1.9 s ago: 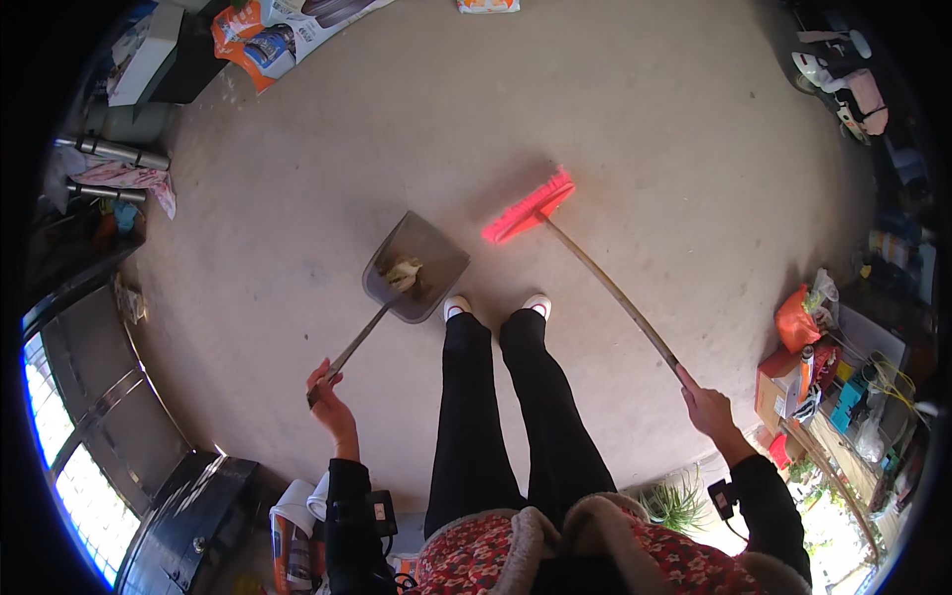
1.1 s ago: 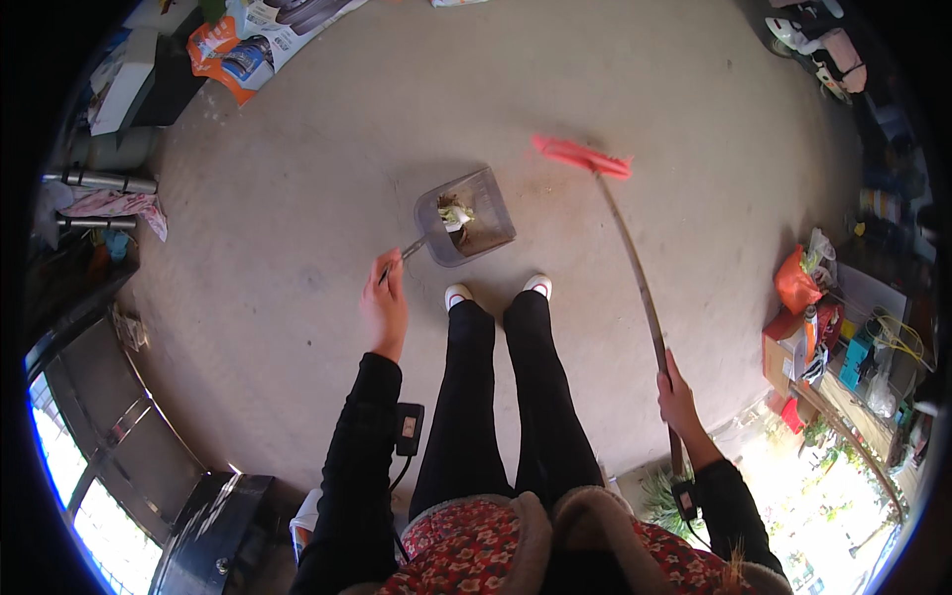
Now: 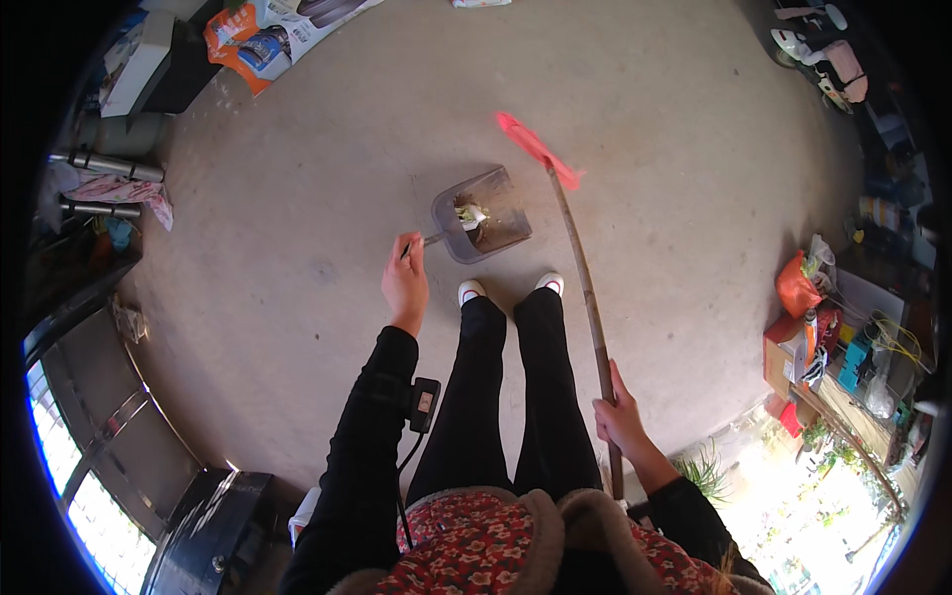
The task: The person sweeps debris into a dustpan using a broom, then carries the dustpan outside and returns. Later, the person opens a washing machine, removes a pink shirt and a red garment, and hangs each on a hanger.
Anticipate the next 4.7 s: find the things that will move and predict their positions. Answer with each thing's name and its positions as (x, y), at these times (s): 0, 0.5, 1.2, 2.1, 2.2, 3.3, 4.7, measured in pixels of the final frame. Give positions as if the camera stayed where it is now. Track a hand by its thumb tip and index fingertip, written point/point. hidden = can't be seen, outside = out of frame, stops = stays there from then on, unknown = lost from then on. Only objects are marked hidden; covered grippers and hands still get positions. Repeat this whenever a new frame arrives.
red broom with wooden handle: (541, 153) (560, 174) (564, 191) (731, 219) (720, 227) (699, 209) (623, 179)
gray long-handled dustpan: (480, 216) (483, 217) (491, 224) (487, 217) (486, 216) (489, 217) (464, 229)
left hand: (418, 242)/(418, 241) (410, 250)/(412, 246) (399, 257)/(405, 255) (348, 269)/(361, 262) (345, 270)/(355, 263) (347, 275)/(354, 268) (346, 297)/(355, 287)
right hand: (597, 405)/(611, 362) (605, 439)/(622, 400) (602, 448)/(619, 405) (692, 322)/(704, 307) (686, 319)/(696, 304) (659, 394)/(679, 369) (633, 380)/(653, 342)

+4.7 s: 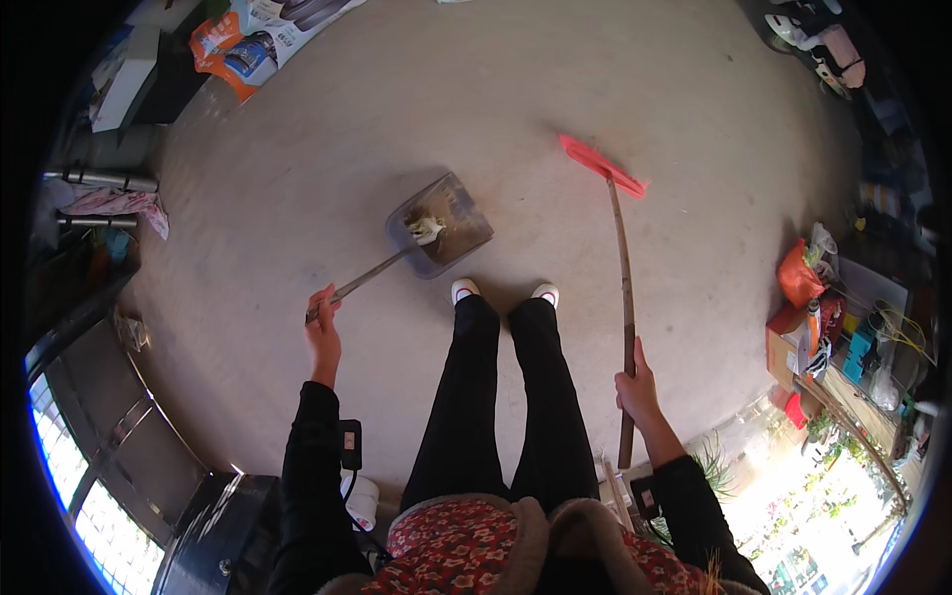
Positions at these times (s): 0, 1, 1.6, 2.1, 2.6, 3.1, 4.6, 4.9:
red broom with wooden handle: (604, 167) (399, 202) (347, 291) (365, 165) (204, 271) (123, 296) (88, 360) (88, 356)
gray long-handled dustpan: (439, 226) (414, 243) (396, 277) (307, 343) (212, 409) (173, 437) (122, 384) (121, 379)
left hand: (324, 300)/(333, 290) (327, 321)/(332, 311) (315, 378)/(322, 371) (262, 457)/(272, 448) (231, 502)/(234, 493) (203, 518)/(204, 510) (123, 426)/(125, 422) (119, 418)/(123, 415)
right hand: (620, 378)/(641, 337) (570, 435)/(572, 387) (556, 449)/(549, 405) (467, 258)/(461, 246) (229, 296)/(229, 294) (135, 292)/(137, 288) (92, 357)/(95, 345) (94, 356)/(95, 344)

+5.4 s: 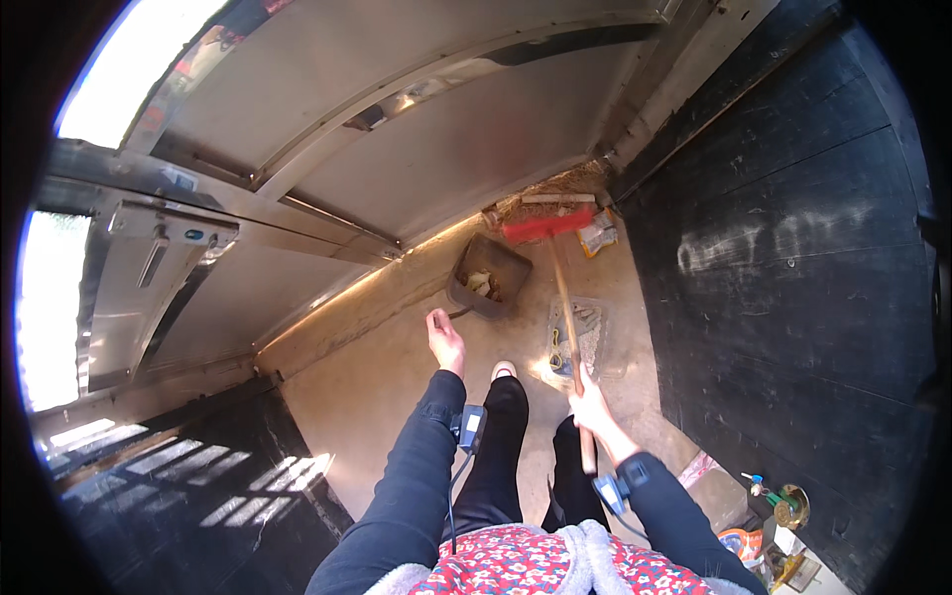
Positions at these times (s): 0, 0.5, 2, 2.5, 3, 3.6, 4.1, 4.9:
red broom with wooden handle: (547, 226) (556, 212) (568, 271) (575, 270) (582, 273) (578, 241) (595, 276) (595, 276)
gray long-handled dustpan: (489, 277) (489, 278) (520, 295) (512, 295) stops
left hand: (439, 310)/(441, 310) (436, 320)/(435, 318) (512, 356)/(501, 355) (452, 391)/(417, 377) (366, 478)/(343, 472) (391, 481)/(367, 476) (423, 438)/(393, 429) (414, 331)/(425, 341)
right hand: (573, 397)/(584, 362) (571, 396)/(586, 364) (664, 367)/(655, 357) (743, 251)/(726, 239) (756, 270)/(748, 280) (772, 258)/(762, 255) (748, 238)/(756, 241) (589, 385)/(593, 378)

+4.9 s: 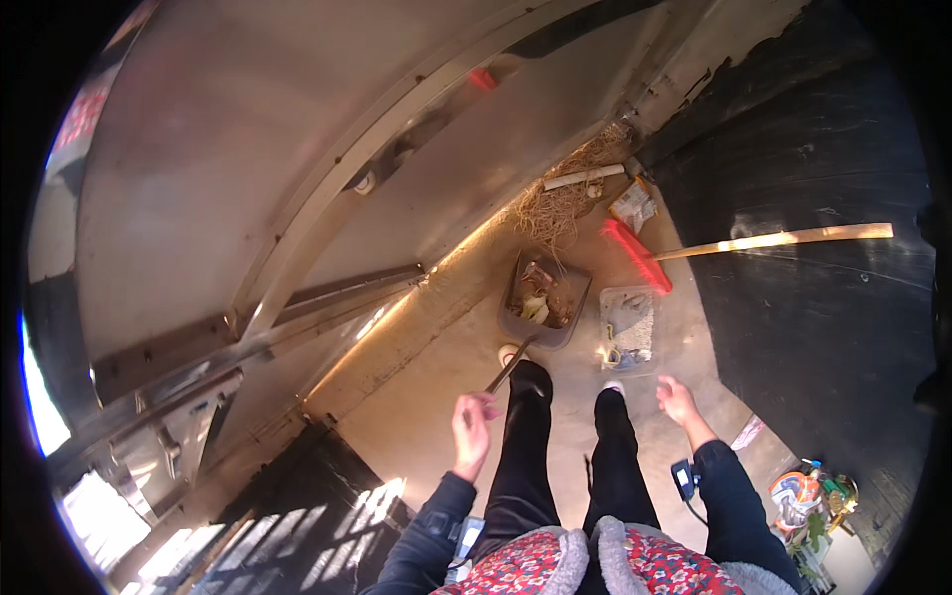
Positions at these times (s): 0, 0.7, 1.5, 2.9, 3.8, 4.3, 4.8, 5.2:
red broom with wooden handle: (638, 256) (638, 256) (638, 256) (638, 256) (638, 256) (640, 257) (634, 244) (592, 188)
gray long-handled dustpan: (543, 299) (472, 298) stops
tangled bundle of straw-like strands: (555, 208) (555, 208) (555, 208) (524, 229) (480, 360) (459, 384) (445, 421) (443, 409)
short white tube: (583, 177) (583, 177) (598, 219) (610, 197) stops
left hand: (472, 399)/(485, 402) (388, 390)/(390, 389) (409, 370)/(406, 372) (399, 381)/(387, 377) (457, 376)/(484, 362) (440, 387)/(435, 377) (419, 419)/(412, 415) (413, 413)/(411, 406)
right hand: (656, 392)/(657, 381) (573, 223)/(574, 205) (611, 245)/(600, 232) (533, 252)/(534, 240) (495, 394)/(494, 368) (738, 263)/(734, 254) (774, 269)/(780, 256) (763, 302)/(760, 273)

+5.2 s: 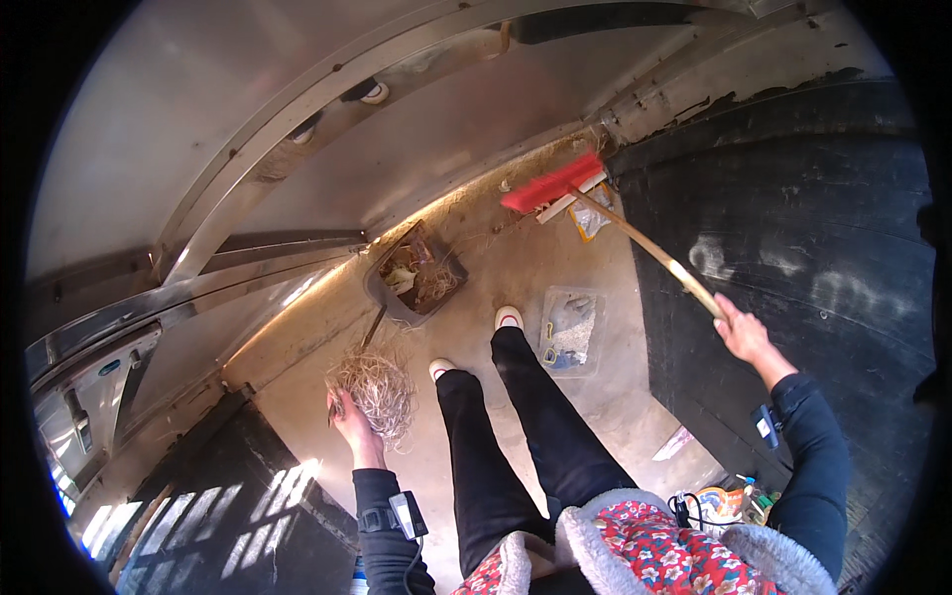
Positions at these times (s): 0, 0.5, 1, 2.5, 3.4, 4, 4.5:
red broom with wooden handle: (555, 184) (578, 143) (528, 169) (550, 160) (475, 213) (455, 221) (431, 255)
gray long-handled dustpan: (415, 275) (417, 273) (417, 272) (413, 279) (411, 281) (410, 282) (406, 303)
tangled bundle of straw-like strands: (373, 391) (374, 397) (373, 394) (367, 395) (363, 395) (362, 394) (348, 415)
right hand: (719, 322)/(719, 295) (711, 270)/(711, 256) (707, 322)/(705, 297) (552, 395)/(570, 362) (529, 469)/(538, 437) (533, 491)/(541, 460) (532, 500)/(535, 467)

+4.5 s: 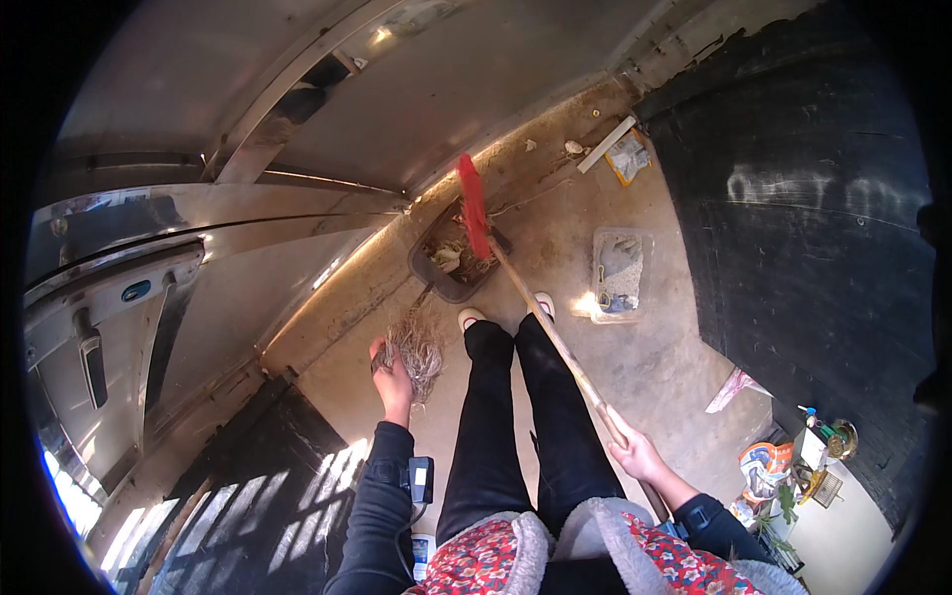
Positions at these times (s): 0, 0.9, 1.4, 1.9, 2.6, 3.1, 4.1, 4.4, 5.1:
red broom with wooden handle: (474, 208) (617, 167) (669, 59) (623, 72) (625, 71) (629, 77) (583, 108) (533, 145) (494, 167)
small crumpled pale scrap: (573, 147) (575, 200) (548, 240) stops
right hand: (611, 438)/(613, 399) (658, 426)/(669, 384) (631, 284)/(654, 251) (561, 246)/(587, 220) (563, 259)/(588, 234) (579, 262)/(602, 231) (630, 362)/(635, 320) (636, 396)/(640, 352) (651, 421)/(657, 378)

